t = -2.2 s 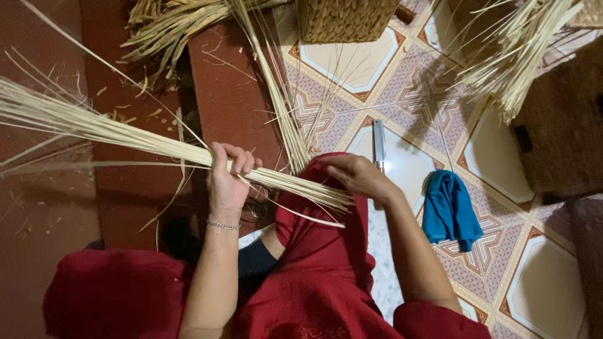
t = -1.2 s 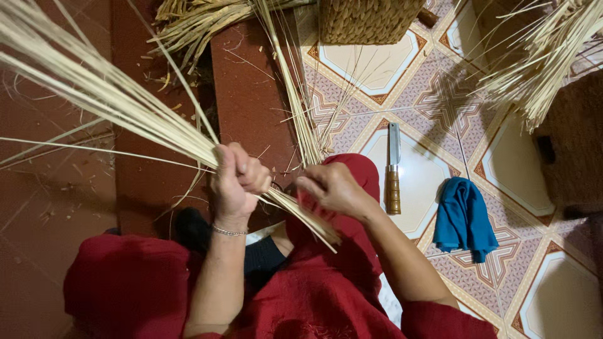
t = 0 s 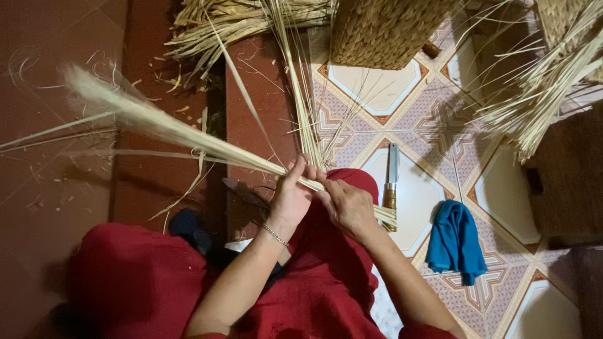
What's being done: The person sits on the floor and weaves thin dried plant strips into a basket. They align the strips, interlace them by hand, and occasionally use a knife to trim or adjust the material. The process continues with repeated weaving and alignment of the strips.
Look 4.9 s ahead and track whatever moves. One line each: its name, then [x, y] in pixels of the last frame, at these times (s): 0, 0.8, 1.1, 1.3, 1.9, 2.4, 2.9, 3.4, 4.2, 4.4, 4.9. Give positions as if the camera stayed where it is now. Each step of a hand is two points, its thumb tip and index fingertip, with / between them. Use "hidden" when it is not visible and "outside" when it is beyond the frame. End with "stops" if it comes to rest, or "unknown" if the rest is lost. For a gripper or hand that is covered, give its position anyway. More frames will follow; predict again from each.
bundle of thin pale plant strips: [231, 153] [212, 138] [214, 135] [214, 126] [221, 139] [253, 131] [283, 161] [280, 156] [300, 166] [301, 168] [313, 183]
left hand: [298, 158]/[308, 158] [286, 153]/[314, 142] [277, 150]/[303, 139] [273, 150]/[304, 141] [254, 151]/[281, 143] [260, 140]/[275, 126] [250, 134]/[257, 121] [254, 133]/[263, 118] [255, 139]/[271, 126] [275, 142]/[291, 128] [242, 154]/[280, 141]
right hand: [321, 195]/[322, 178] [301, 150]/[308, 132] [296, 153]/[296, 134] [290, 155]/[293, 132] [270, 174]/[279, 153] [312, 168]/[317, 168] [339, 183]/[338, 189] [341, 183]/[339, 184] [342, 173]/[349, 152] [282, 158]/[284, 126] [262, 152]/[272, 129]

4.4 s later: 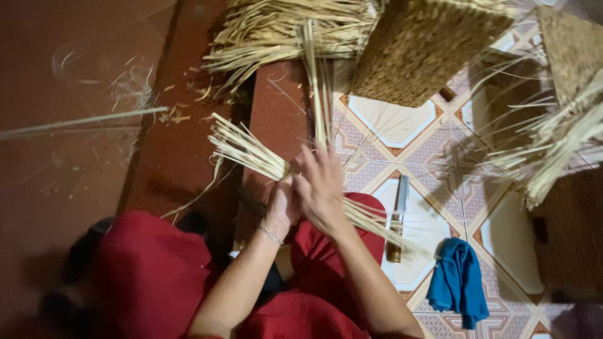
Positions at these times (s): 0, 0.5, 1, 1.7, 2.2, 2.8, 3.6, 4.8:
bundle of thin pale plant strips: [316, 190] [325, 207] [314, 209] [307, 224] [323, 207] [283, 166] [266, 135] [247, 76]
left hand: [294, 163]/[310, 152] [263, 170]/[298, 163] [252, 173]/[291, 160] [245, 171]/[280, 159] [262, 161]/[284, 169] [298, 170]/[305, 168] [285, 163]/[287, 160] [264, 114]/[261, 107]
right hand: [300, 179]/[307, 150] [281, 170]/[292, 151] [274, 171]/[285, 154] [260, 188]/[270, 164] [308, 204]/[325, 169] [319, 199]/[314, 205] [317, 181]/[305, 185] [283, 146]/[276, 144]

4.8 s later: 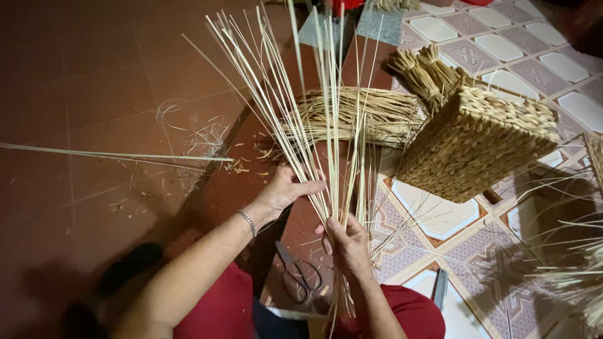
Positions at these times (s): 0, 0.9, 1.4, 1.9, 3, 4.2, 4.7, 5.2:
bundle of thin pale plant strips: [316, 155] [329, 172] [329, 170] [329, 173] [311, 172] [290, 183] [286, 180] [287, 172]
left hand: [323, 188]/[321, 182] [320, 194]/[323, 184] [320, 189]/[322, 185] [322, 187]/[323, 183] [336, 207]/[338, 200] [316, 205]/[319, 205] [311, 200]/[305, 200] [311, 192]/[308, 182]
right hand: [332, 219]/[326, 216] [336, 222]/[331, 225] [337, 220]/[333, 220] [339, 219]/[336, 218] [322, 229]/[311, 229] [313, 238]/[306, 240] [312, 242]/[315, 219] [318, 234]/[311, 238]

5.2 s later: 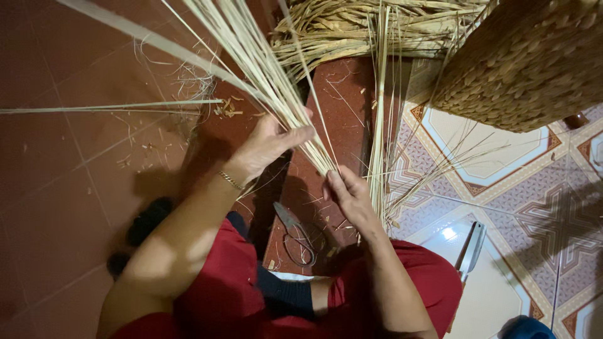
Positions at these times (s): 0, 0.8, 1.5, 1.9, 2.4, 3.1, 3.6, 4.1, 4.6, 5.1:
bundle of thin pale plant strips: [283, 104] [330, 113] [339, 110] [340, 104] [308, 111] [319, 110] [326, 111] [303, 107] [307, 108] [311, 108]
left hand: [312, 131]/[310, 115] [310, 137]/[315, 140] [265, 99]/[277, 98] [254, 134]/[234, 82] [321, 148]/[322, 128] [312, 152]/[317, 121] [309, 140]/[314, 118] [316, 147]/[316, 117] [311, 140]/[309, 126] [305, 142]/[292, 100]
right hand: [330, 175]/[324, 179] [344, 169]/[340, 178] [353, 164]/[346, 175] [352, 163]/[345, 172] [332, 172]/[334, 176] [341, 168]/[337, 176] [343, 166]/[338, 170] [334, 171]/[335, 176] [338, 169]/[335, 171] [338, 168]/[333, 173]

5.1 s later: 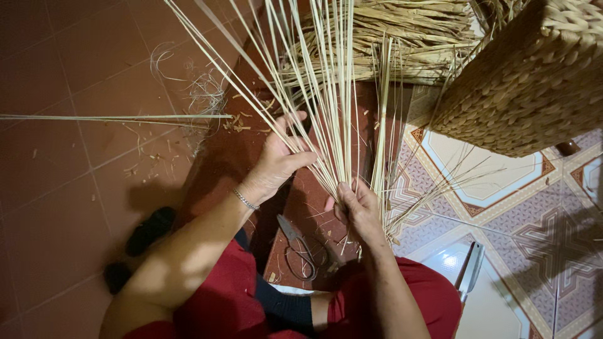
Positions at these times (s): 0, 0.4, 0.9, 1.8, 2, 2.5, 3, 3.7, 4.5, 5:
bundle of thin pale plant strips: [320, 127] [291, 124] [286, 122] [350, 114] [350, 110] [363, 103] [367, 109] [391, 142] [382, 140] [401, 131]
left hand: [314, 158]/[303, 119] [317, 144]/[324, 123] [314, 140]/[321, 143] [379, 119]/[375, 106] [372, 116]/[372, 100] [384, 101]/[398, 99] [378, 121]/[385, 114] [347, 183]/[335, 160] [302, 212]/[300, 216] [267, 220]/[261, 222]
right hand: [344, 184]/[338, 189] [327, 195]/[318, 197] [305, 208]/[307, 190] [321, 166]/[324, 148] [319, 165]/[319, 146] [330, 166]/[332, 152] [324, 158]/[322, 157] [362, 180]/[351, 187] [362, 173]/[346, 175] [370, 171]/[360, 169]

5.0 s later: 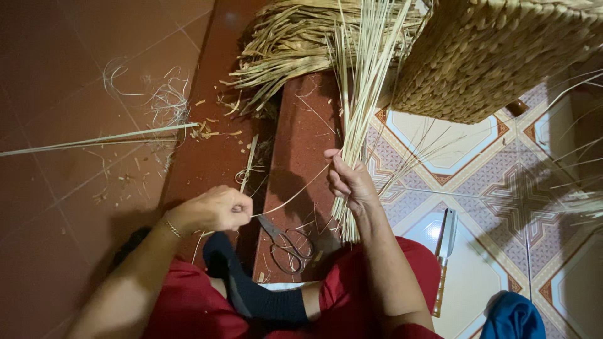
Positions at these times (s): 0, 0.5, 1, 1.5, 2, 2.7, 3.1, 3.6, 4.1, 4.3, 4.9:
bundle of thin pale plant strips: [360, 113] [364, 115] [350, 108] [377, 100] [358, 101] [303, 119] [302, 101] [245, 106] [207, 121] [279, 152] [429, 322]
single thin dried plant strip: [294, 196] [262, 191] [287, 164] [256, 132] [198, 131] [256, 115] hidden hidden hidden hidden hidden
left hand: [245, 220]/[239, 223] [199, 217]/[205, 200] [263, 181]/[270, 184] [186, 155]/[193, 156] [191, 110]/[197, 106] [251, 94]/[249, 89] [270, 135]/[275, 154] [262, 102]/[240, 85] [173, 64]/[204, 75] [261, 81]/[271, 115] [461, 294]/[449, 251]
right hand: [337, 156]/[328, 156] [329, 156]/[326, 158] [323, 158]/[315, 158] [349, 144]/[340, 142] [333, 150]/[325, 154] [298, 179]/[286, 182] [299, 174]/[294, 186] [271, 194]/[267, 194] [303, 211]/[296, 205] [351, 256]/[351, 248] outside

